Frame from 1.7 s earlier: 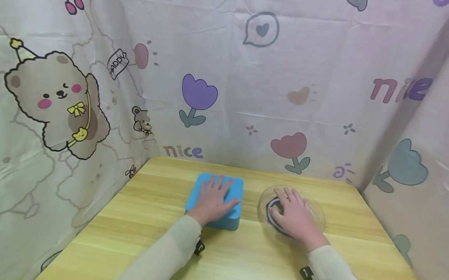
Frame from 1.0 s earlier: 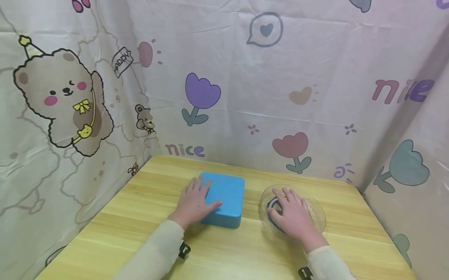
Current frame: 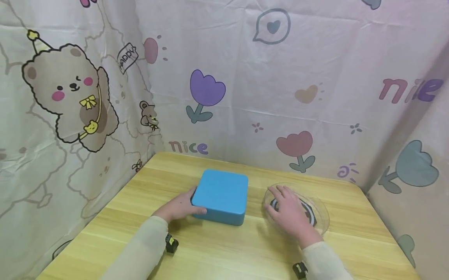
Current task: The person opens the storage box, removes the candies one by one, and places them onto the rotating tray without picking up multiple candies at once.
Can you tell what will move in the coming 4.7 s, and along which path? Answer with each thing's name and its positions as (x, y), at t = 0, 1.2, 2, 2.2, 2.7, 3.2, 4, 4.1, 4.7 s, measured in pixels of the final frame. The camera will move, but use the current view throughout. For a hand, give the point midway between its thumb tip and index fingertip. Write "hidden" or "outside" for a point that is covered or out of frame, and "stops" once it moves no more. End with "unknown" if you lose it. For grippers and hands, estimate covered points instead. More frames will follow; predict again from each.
right hand: (263, 198) (209, 176) (203, 176) (202, 174) (204, 174) stops

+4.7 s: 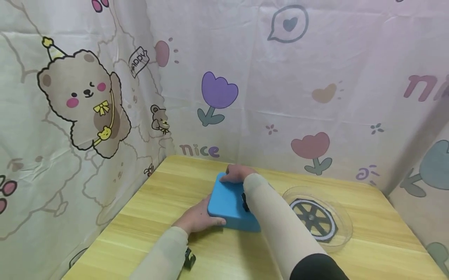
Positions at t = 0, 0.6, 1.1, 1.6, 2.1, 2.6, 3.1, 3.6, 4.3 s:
blue square lid: (236, 197) (236, 197) (239, 197) (240, 197) (240, 196) (240, 193) (231, 190) (216, 187) (196, 186)
left hand: (216, 207) (215, 205) (213, 196) (213, 195) (212, 193) (211, 192) (202, 187) (185, 185) (166, 185)
right hand: (219, 178) (244, 181) (255, 190) (257, 201) (259, 202) (261, 196) (251, 194) (231, 192) (204, 193)

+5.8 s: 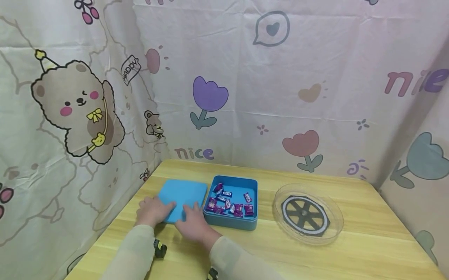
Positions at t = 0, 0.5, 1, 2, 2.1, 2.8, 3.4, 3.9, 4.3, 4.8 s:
left hand: (158, 203) (158, 205) (167, 199) (204, 197) stops
right hand: (175, 215) (174, 218) (174, 210) (229, 197) (233, 197) (239, 195) (233, 200) (230, 205) (230, 208) (231, 212)

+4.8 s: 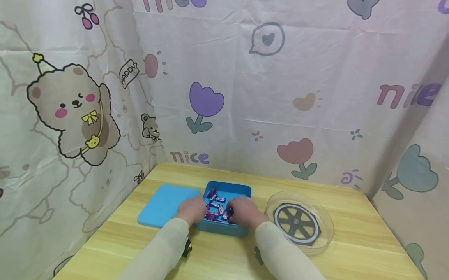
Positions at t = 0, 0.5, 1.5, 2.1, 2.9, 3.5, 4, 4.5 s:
purple wrapped candy: (230, 212) (230, 213) (231, 208) (246, 194) (281, 198) (285, 209) stops
right hand: (223, 217) (223, 219) (222, 211) (238, 197) (276, 198) (282, 209) (279, 205) (259, 199)

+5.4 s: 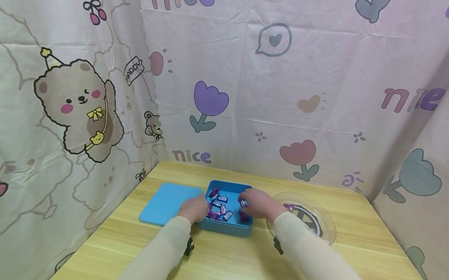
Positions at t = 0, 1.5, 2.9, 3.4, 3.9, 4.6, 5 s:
purple wrapped candy: (244, 216) hidden (238, 212) (238, 204) (261, 194) (279, 208) (278, 211)
right hand: (235, 209) (234, 217) (235, 217) (231, 206) (256, 195) (277, 208) (276, 210)

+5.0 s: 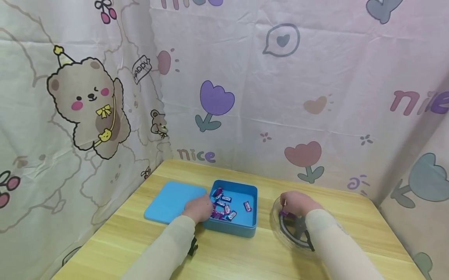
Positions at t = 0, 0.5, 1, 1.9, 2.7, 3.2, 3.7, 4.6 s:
right hand: (280, 211) (277, 205) (261, 202) (230, 213) (225, 217) stops

